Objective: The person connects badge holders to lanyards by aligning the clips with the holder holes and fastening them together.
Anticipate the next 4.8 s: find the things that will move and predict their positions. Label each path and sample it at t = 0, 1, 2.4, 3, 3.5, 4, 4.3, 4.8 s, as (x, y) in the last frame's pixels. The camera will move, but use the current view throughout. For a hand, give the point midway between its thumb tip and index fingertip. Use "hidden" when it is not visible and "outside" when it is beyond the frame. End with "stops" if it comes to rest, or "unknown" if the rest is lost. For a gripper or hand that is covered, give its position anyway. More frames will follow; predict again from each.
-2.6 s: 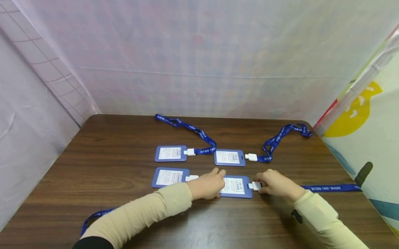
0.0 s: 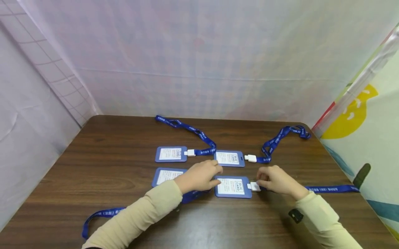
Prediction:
left hand: (219, 178) (210, 171) (209, 171) (211, 168) (215, 160) (219, 156) (220, 156) (217, 162)
right hand: (255, 181) (251, 169) (250, 159) stops

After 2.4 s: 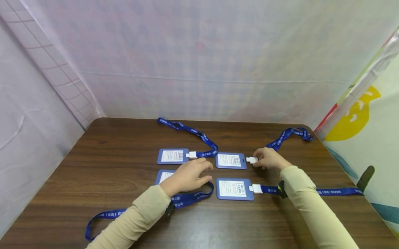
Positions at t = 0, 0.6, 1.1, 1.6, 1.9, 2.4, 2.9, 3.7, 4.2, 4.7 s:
left hand: (210, 173) (212, 170) (217, 162) (221, 158) (222, 158) (219, 164) stops

